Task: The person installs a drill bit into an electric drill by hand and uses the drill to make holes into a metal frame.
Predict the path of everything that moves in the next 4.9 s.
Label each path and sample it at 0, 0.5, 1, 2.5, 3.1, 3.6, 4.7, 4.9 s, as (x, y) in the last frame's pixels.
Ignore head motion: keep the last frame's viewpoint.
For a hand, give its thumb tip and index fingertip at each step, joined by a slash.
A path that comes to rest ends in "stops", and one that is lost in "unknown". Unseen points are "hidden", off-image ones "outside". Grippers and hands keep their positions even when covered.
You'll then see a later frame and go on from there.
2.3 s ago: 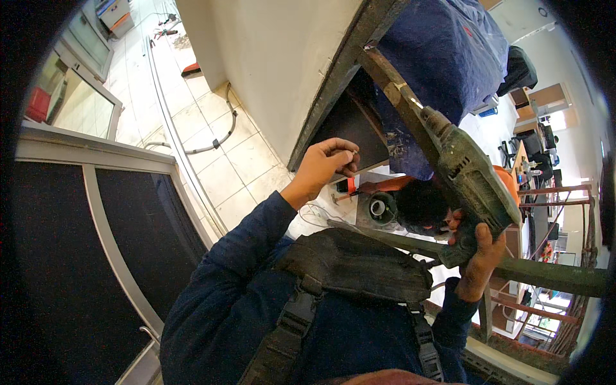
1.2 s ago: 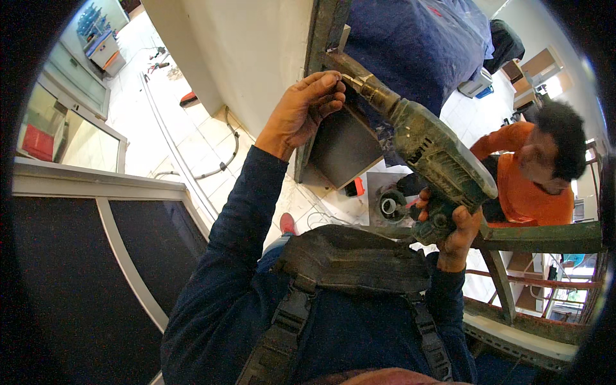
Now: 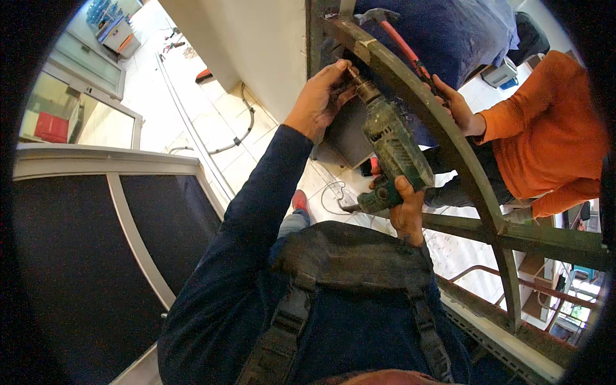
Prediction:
green electric drill: (393, 144) (383, 128) (400, 117) (408, 108) (418, 110) (417, 106) (396, 160) (374, 182)
small metal screw-like bit: (346, 65) (352, 56) (354, 39) (358, 12) (365, 8) (364, 9) hidden hidden
left hand: (340, 63)/(348, 67) (342, 50)/(348, 52) (343, 39)/(351, 36) (361, 59)/(396, 61) (386, 65)/(410, 74) (385, 66)/(408, 74) (360, 134)/(378, 138) (347, 171)/(358, 176)
right hand: (398, 177)/(392, 160) (399, 155)/(379, 138) (412, 147)/(395, 125) (419, 152)/(420, 118) (434, 154)/(433, 121) (432, 152)/(433, 121) (422, 183)/(422, 173) (387, 192)/(384, 189)

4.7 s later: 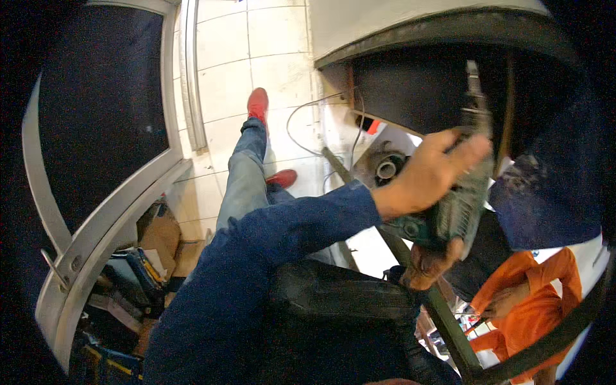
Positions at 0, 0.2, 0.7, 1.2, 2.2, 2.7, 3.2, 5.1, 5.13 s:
green electric drill: (462, 197) (394, 170) (335, 125) (344, 107) (345, 107) (363, 112) (491, 153) (581, 202) (580, 202)
small metal screw-like bit: hidden hidden hidden (278, 42) (342, 34) (396, 66) hidden hidden hidden
left hand: (482, 144)/(480, 161) (372, 130)/(377, 143) (244, 56)/(244, 60) (275, 39)/(278, 41) (339, 28)/(346, 34) (396, 60)/(397, 64) unknown
right hand: (457, 241)/(453, 212) (404, 201)/(394, 183) (334, 136)/(350, 129) (340, 121)/(358, 114) (330, 129)/(363, 116) (347, 130)/(371, 117) (464, 177)/(496, 161) (557, 228)/(575, 209) (558, 226)/(575, 208)

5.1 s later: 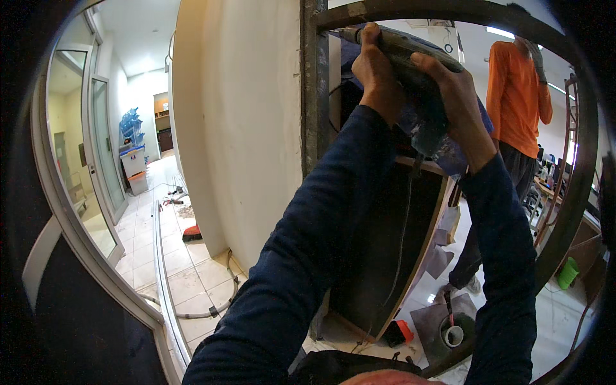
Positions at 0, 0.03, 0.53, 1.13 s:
left hand: (371, 27)/(389, 35) (371, 28)/(389, 35) (367, 27)/(383, 36) (358, 27)/(376, 32)
right hand: (418, 60)/(414, 60) (418, 61)/(415, 61) (415, 60)/(412, 60) (406, 56)/(406, 55)

